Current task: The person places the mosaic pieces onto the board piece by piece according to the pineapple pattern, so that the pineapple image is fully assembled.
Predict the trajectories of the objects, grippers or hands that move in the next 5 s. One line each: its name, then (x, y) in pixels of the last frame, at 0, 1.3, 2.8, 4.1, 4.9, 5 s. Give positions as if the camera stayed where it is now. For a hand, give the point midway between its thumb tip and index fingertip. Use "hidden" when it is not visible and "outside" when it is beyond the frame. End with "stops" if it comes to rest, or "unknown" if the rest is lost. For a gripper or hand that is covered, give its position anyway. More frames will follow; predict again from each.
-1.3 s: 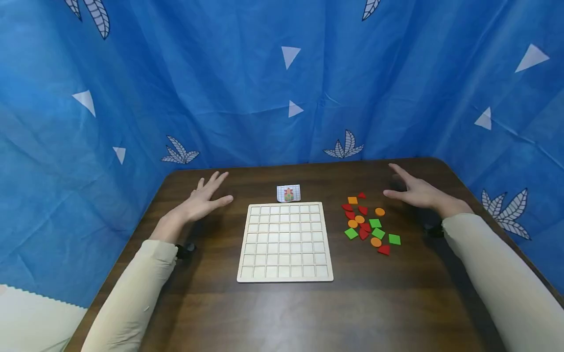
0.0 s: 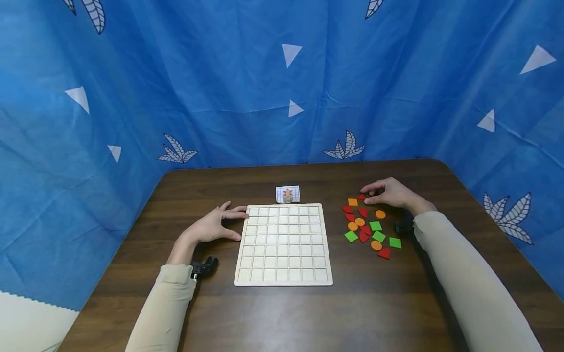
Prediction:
red triangle mosaic piece: (361, 198) (361, 193) (282, 218) stops
right hand: (364, 197) (360, 195) (281, 222) (280, 223) (310, 224) (320, 224)

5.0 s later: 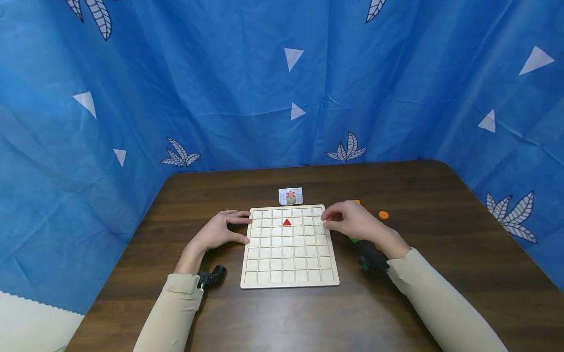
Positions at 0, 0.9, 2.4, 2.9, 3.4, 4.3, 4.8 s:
red quarter-circle mosaic piece: (366, 213) (366, 213) (355, 207) (318, 207) (287, 216) (276, 230) (277, 230)
right hand: (323, 225) (366, 214) (356, 210) (319, 212) (286, 222) (276, 234) (277, 234)

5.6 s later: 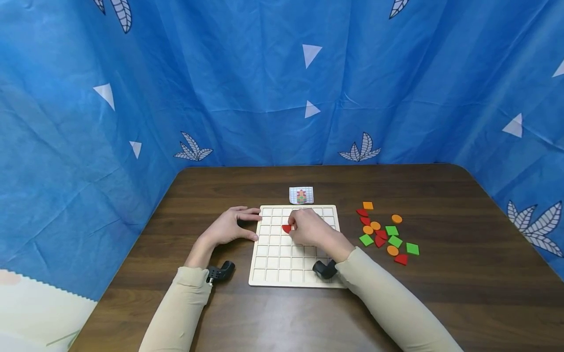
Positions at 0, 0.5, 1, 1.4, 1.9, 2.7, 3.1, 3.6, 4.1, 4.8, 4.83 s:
orange square mosaic piece: (368, 205) (368, 205) (368, 205) (368, 205) (368, 205) (368, 206) (367, 203) (355, 202) (333, 207) (299, 220) (299, 221)
right hand: (289, 231) (293, 231) (314, 222) (348, 207) (368, 203) (371, 207) (370, 206) (358, 206) (336, 212) (301, 223) (301, 224)

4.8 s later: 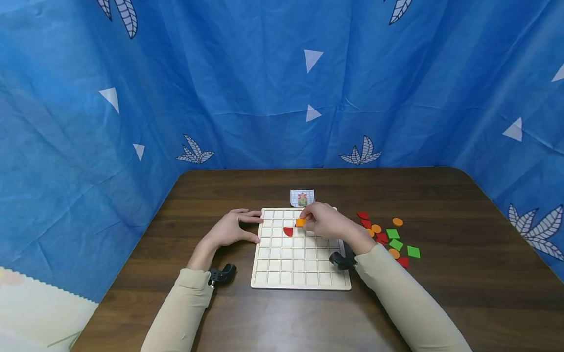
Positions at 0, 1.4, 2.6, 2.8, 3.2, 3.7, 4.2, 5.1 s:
right hand: (302, 227) (301, 235) (343, 240) (359, 243) (384, 251) (402, 267) (404, 272) (398, 276)

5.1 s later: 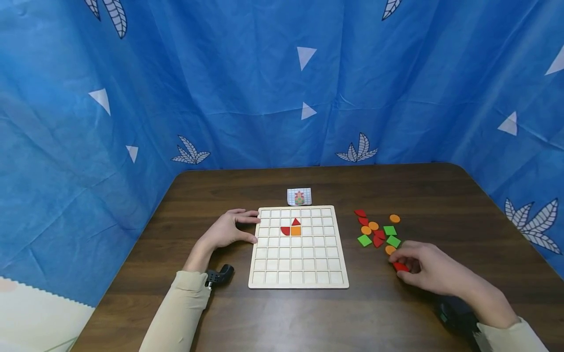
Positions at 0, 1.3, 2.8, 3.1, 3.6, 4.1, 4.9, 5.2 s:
red quarter-circle mosaic piece: (400, 267) (342, 235) (306, 229) stops
right hand: (395, 273) (341, 240) (301, 235) (302, 235) (307, 233) (334, 238) (384, 236) (391, 234)

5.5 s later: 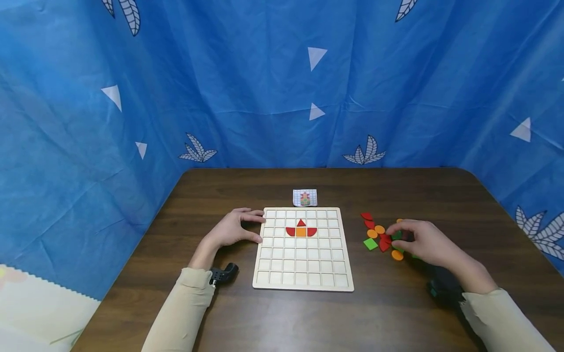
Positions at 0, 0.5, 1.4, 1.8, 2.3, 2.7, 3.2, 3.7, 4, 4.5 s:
red quarter-circle mosaic piece: (385, 239) (385, 240) (364, 233) (348, 230) (341, 234) (324, 233) (302, 235) (295, 236) (293, 241) (289, 241)
right hand: (391, 243) (387, 247) (362, 235) (346, 233) (337, 238) (320, 238) (298, 239) (293, 240) (292, 245) (289, 246)

